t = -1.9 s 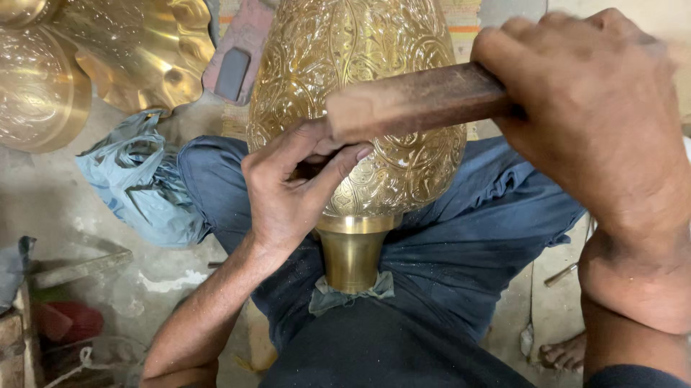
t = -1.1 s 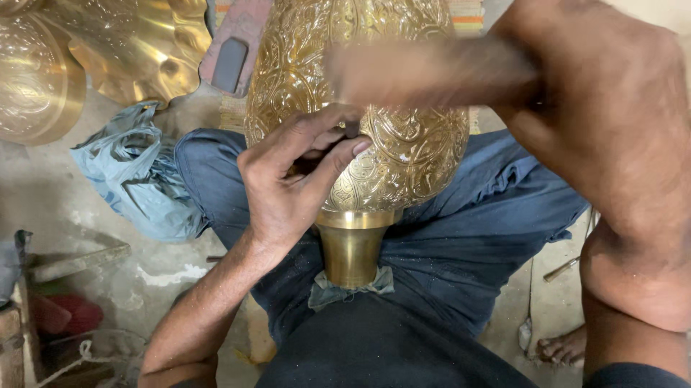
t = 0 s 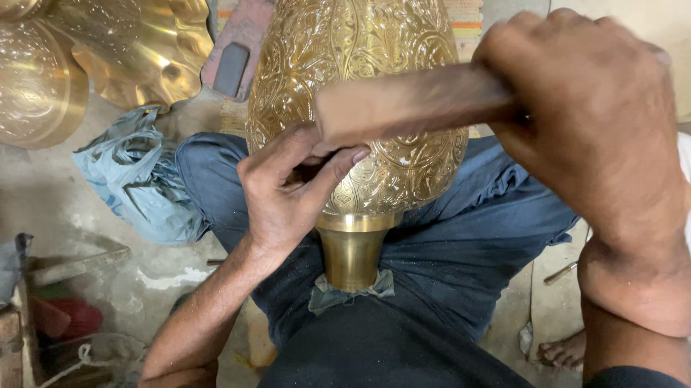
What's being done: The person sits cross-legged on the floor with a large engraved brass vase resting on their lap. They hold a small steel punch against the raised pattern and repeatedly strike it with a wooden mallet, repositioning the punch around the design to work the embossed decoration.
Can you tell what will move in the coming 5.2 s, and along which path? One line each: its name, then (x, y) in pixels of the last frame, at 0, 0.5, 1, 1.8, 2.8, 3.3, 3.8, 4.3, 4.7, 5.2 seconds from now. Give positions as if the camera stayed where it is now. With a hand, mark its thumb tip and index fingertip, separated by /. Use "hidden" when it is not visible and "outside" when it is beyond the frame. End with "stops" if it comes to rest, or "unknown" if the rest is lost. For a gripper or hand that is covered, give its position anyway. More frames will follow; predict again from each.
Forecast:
wooden mallet: (426, 101) (439, 55) (476, 56) (455, 49) (448, 111) (451, 110) (444, 111) (444, 116) (447, 119) (453, 119)
small steel punch: (350, 141) (350, 134) (348, 127) (358, 126) (366, 135) (365, 135) (364, 137) (364, 142) stops
left hand: (355, 156)/(339, 128) (355, 158)/(339, 131) (357, 150)/(339, 119) (367, 149)/(353, 107) (368, 150)/(364, 112) (367, 152)/(363, 115) (368, 153)/(364, 119) (369, 157)/(361, 130) (368, 156)/(366, 121) (369, 157)/(367, 124)
right hand: (487, 98)/(493, 62) (483, 105)/(498, 73) (513, 93)/(509, 54) (496, 93)/(516, 67) (494, 126)/(512, 97) (502, 120)/(520, 97) (486, 113)/(509, 95) (501, 130)/(508, 106) (504, 129)/(516, 106) (510, 131)/(520, 112)

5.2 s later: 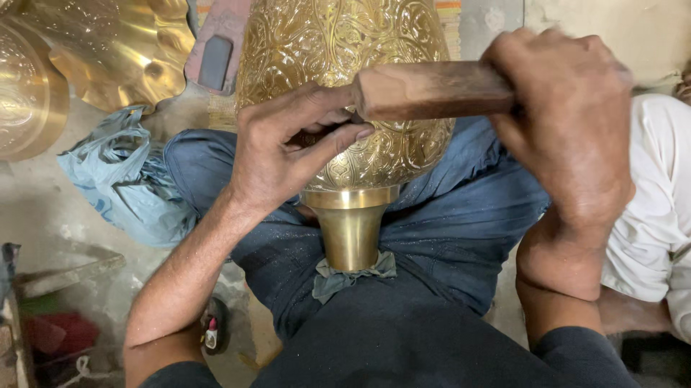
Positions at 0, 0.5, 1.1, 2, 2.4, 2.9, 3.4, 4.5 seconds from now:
wooden mallet: (441, 89) (435, 87) (477, 66) (467, 74) (484, 53) (442, 99) (426, 106) (421, 39)
small steel punch: (357, 119) (358, 116) (363, 103) (364, 104) (368, 106) (360, 120) (343, 116) (360, 114)
left hand: (361, 133)/(357, 99) (362, 131)/(358, 93) (365, 128)/(361, 91) (363, 130)/(359, 90) (365, 130)/(359, 96) (363, 137)/(361, 100) (339, 132)/(328, 105) (369, 133)/(353, 110)
right hand: (497, 97)/(505, 75) (491, 98)/(492, 75) (473, 81)/(521, 42) (471, 75)/(504, 70) (476, 94)/(498, 78) (488, 98)/(501, 78) (446, 118)/(460, 76) (467, 26)/outside

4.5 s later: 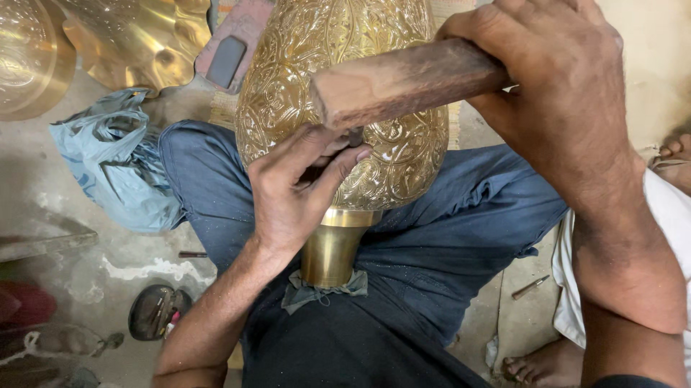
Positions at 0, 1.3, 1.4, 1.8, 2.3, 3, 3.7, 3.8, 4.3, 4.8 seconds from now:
wooden mallet: (421, 80) (441, 64) (424, 113) (418, 119) (423, 111) (427, 112) (441, 98) (446, 102) (527, 71) (570, 68)
right hand: (466, 75)/(468, 46) (484, 109)/(500, 91) (483, 108)/(495, 91) (474, 102)/(486, 83) (487, 112)/(495, 84) (466, 115)/(484, 84) (490, 114)/(488, 103) (489, 113)/(484, 101) (475, 121)/(481, 108) (499, 101)/(511, 93)

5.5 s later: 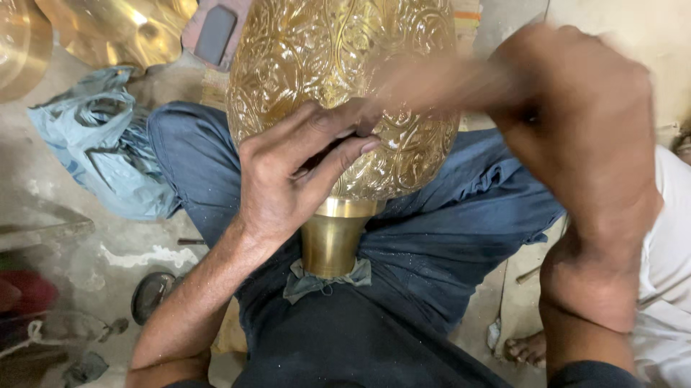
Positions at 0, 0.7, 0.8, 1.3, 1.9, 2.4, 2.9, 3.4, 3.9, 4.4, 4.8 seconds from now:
wooden mallet: (459, 84) (439, 107) (502, 65) (445, 76) (520, 35) (467, 40) (430, 86) (428, 92) (430, 101) (449, 70) (430, 107)
small steel punch: (367, 122) (374, 126) (375, 126) (320, 110) (353, 122) (349, 120) (349, 124) (350, 130) (351, 135) (350, 121) hidden
left hand: (368, 149)/(361, 110) (368, 151)/(365, 118) (369, 153)/(361, 120) (342, 131)/(333, 106) (356, 145)/(347, 106) (354, 143)/(342, 109) (354, 144)/(340, 113) (351, 146)/(339, 115) (355, 144)/(341, 123) (352, 147)/(338, 119) (350, 149)/(338, 119)
right hand: (494, 88)/(511, 78) (501, 109)/(517, 87) (486, 111)/(510, 80) (473, 107)/(492, 89) (476, 83)/(511, 47) (495, 96)/(514, 73) (496, 88)/(499, 60) (496, 98)/(513, 74) (503, 106)/(513, 77) (479, 97)/(498, 55) (517, 109)/(513, 78)

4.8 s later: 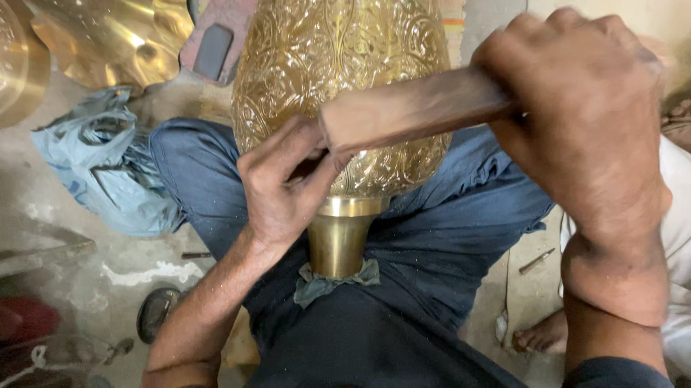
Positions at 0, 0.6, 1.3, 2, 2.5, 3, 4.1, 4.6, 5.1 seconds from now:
wooden mallet: (426, 106) (425, 101) (450, 78) (449, 89) (500, 73) (530, 75) (467, 126) (463, 71) (433, 45)
small steel punch: hidden hidden (354, 125) (356, 137) (169, 79) (230, 112) (222, 124) (340, 90) (356, 85)
large engraved brass vase: (341, 92) (341, 92) (341, 92) (341, 92) (342, 87) (360, 83) (347, 84) stops
left hand: (352, 151)/(339, 122) (358, 145)/(345, 120) (356, 148)/(346, 124) (351, 161)/(346, 135) (187, 79)/(166, 66) (236, 102)/(218, 94) (233, 117)/(217, 103) (344, 114)/(335, 84) (367, 110)/(357, 72)
right hand: (508, 102)/(502, 73) (497, 100)/(503, 73) (493, 97)/(491, 75) (480, 123)/(483, 92) (447, 78)/(477, 69) (479, 75)/(497, 79) (449, 96)/(464, 101) (454, 89)/(477, 68) (459, 65)/(463, 18)

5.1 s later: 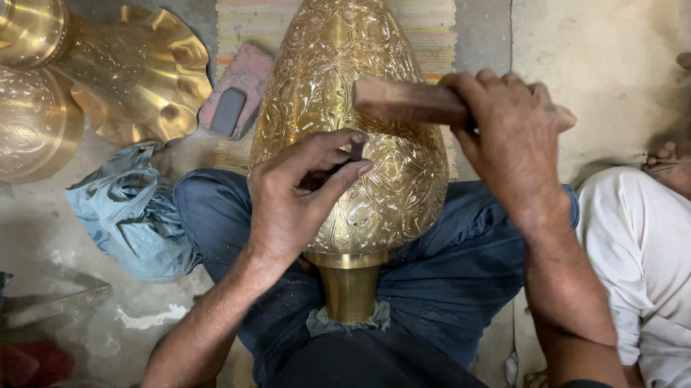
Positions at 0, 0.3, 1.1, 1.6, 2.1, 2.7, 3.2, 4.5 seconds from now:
wooden mallet: (426, 105) (452, 45) (425, 99) (418, 109) (422, 110) (417, 114) (428, 150) (450, 167)
small steel punch: (356, 148) (359, 141) (355, 143) (357, 146) (354, 149) (353, 150) (377, 159) (381, 168)
left hand: (367, 169)/(357, 137) (362, 168)/(355, 133) (361, 168)/(353, 136) (360, 166)/(350, 139) (358, 169)/(348, 142) (356, 174)/(350, 142) (364, 182)/(374, 153) (369, 188)/(382, 160)
right hand: (451, 121)/(452, 83) (441, 82)/(459, 42) (453, 112)/(465, 82) (455, 115)/(457, 72) (466, 113)/(473, 81) (453, 122)/(464, 88) (447, 187)/(457, 138) (481, 184)/(498, 165)

